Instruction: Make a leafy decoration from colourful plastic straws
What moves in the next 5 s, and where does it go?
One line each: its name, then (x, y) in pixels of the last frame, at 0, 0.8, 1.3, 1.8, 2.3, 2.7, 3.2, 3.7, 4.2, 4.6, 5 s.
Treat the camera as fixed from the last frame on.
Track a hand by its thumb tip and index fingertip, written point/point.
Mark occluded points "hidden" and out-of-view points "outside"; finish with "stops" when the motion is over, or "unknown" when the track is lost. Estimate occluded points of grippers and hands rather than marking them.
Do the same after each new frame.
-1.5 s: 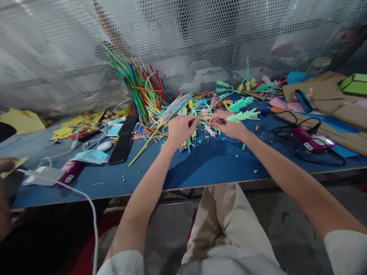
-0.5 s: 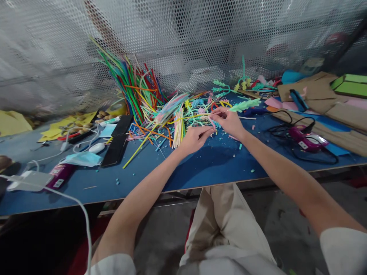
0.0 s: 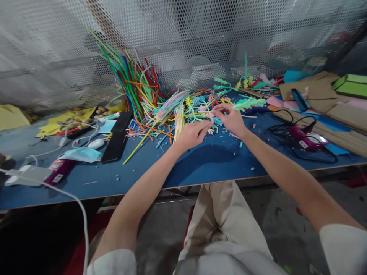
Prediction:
left hand: (210, 126)/(211, 127) (197, 114)/(199, 121) (195, 116)/(196, 120) (199, 120)/(198, 126) (199, 121)/(199, 127) (210, 129)/(209, 135) (201, 117)/(204, 117) (208, 122)/(206, 127) (201, 118)/(201, 119) (198, 116)/(202, 128) (200, 115)/(201, 120)
right hand: (211, 111)/(212, 113) (210, 114)/(212, 117) (210, 114)/(212, 116) (210, 115)/(212, 117) (211, 115)/(213, 117) (213, 111)/(215, 113) (211, 114)/(214, 116) (208, 120)/(209, 121) (205, 115)/(208, 118) (212, 111)/(213, 113) (209, 119)/(210, 120)

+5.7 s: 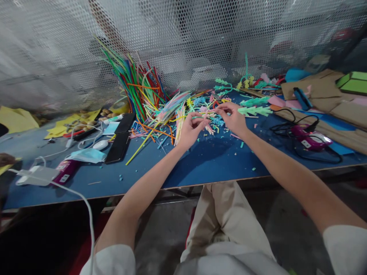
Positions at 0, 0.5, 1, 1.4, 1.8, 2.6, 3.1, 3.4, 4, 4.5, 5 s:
left hand: (209, 121)/(206, 118) (206, 119)/(206, 121) (205, 122)/(205, 125) (200, 118)/(199, 121) (204, 123)/(203, 126) (197, 111)/(198, 117) (206, 120)/(206, 118) (207, 124)/(206, 127) (208, 123)/(209, 124) (196, 121)/(197, 121) (199, 120)/(199, 127)
right hand: (214, 109)/(216, 112) (213, 111)/(214, 113) (212, 112)/(214, 114) (209, 120)/(211, 121) (212, 116)/(213, 117) (213, 117)/(211, 119) (216, 107)/(216, 111) (214, 118)/(215, 119) (213, 111)/(215, 114) (213, 117)/(214, 119) (213, 113)/(215, 115)

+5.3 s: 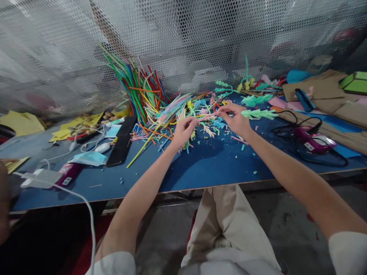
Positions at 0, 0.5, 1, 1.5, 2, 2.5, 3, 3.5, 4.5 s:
green leafy straw sprig with pink stem: (240, 111) (238, 111) (234, 113) (198, 92) (202, 100) (165, 114) (176, 109) (168, 111) (170, 112)
left hand: (198, 120)/(198, 127) (197, 120)/(197, 122) (206, 125)/(205, 129) (198, 116)/(201, 121) (213, 127)/(212, 127) (196, 116)/(194, 119) (202, 119)/(200, 121) (197, 114)/(194, 118) (199, 116)/(197, 118)
right hand: (216, 113)/(217, 116) (214, 114)/(216, 117) (208, 121)/(210, 120) (216, 112)/(213, 106) (205, 120)/(202, 122) (202, 127)/(202, 117) (207, 121)/(206, 122) (203, 121)/(203, 125) (204, 121)/(204, 126)

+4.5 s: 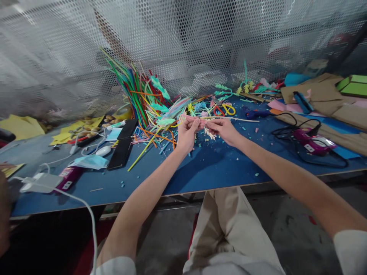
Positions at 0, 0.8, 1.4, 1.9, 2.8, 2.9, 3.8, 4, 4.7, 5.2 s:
right hand: (205, 124)/(206, 128) (209, 122)/(210, 128) (209, 122)/(208, 120) (208, 123)/(205, 124) (204, 128)/(206, 125) (206, 124)/(207, 126) (207, 123)/(206, 127) (206, 124)/(208, 122) (205, 124)/(206, 127) (203, 127)/(206, 128)

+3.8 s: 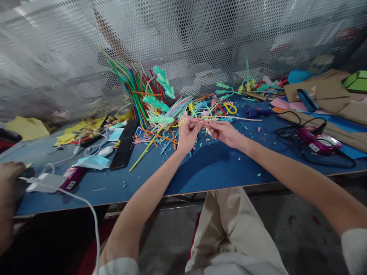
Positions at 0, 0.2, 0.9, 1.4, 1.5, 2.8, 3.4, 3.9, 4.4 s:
green leafy straw sprig with pink stem: (173, 112) (171, 116) (174, 116) (173, 118) (174, 117) (200, 101) (227, 95) stops
thin pink plastic straw: hidden hidden hidden hidden hidden hidden hidden (176, 109) (155, 76)
left hand: (203, 121)/(201, 122) (202, 120)/(200, 123) (204, 122)/(202, 123) (202, 119)/(200, 123) (202, 119)/(200, 124) (211, 128)/(211, 129) (176, 111)/(176, 115) (183, 122)/(180, 124) (159, 82)/(159, 85)
right hand: (208, 122)/(207, 126) (207, 123)/(209, 121) (206, 123)/(207, 126) (204, 127)/(207, 127) (205, 126)/(208, 127) (208, 124)/(206, 121) (228, 103)/(220, 110) (223, 104)/(219, 108) (223, 105)/(221, 106)

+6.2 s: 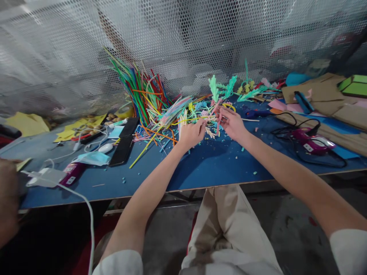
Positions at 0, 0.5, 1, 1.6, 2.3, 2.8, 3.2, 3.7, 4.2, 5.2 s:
green leafy straw sprig with pink stem: (222, 101) (221, 100) (221, 100) (215, 105) (212, 105) (213, 107) (214, 106) (216, 106) (218, 103) (208, 111)
thin pink plastic straw: (211, 113) (213, 120) (214, 122) (208, 119) (207, 114) (208, 117) (207, 119) (207, 121) (206, 116) (206, 117)
left hand: (204, 125)/(204, 125) (206, 129)/(206, 129) (206, 131)/(206, 133) (208, 126)/(211, 121) (206, 115)/(206, 118) (209, 118)/(206, 124) (210, 120)/(205, 126) (210, 121)/(205, 127) (201, 115)/(204, 114) (205, 117)/(206, 117)
right hand: (219, 109)/(219, 108) (219, 109)/(220, 108) (218, 110)/(218, 107) (212, 116)/(212, 115) (210, 118)/(209, 115) (212, 115)/(211, 119) (211, 118)/(211, 118) (210, 119)/(211, 118) (215, 112)/(214, 111) (210, 120)/(209, 115)

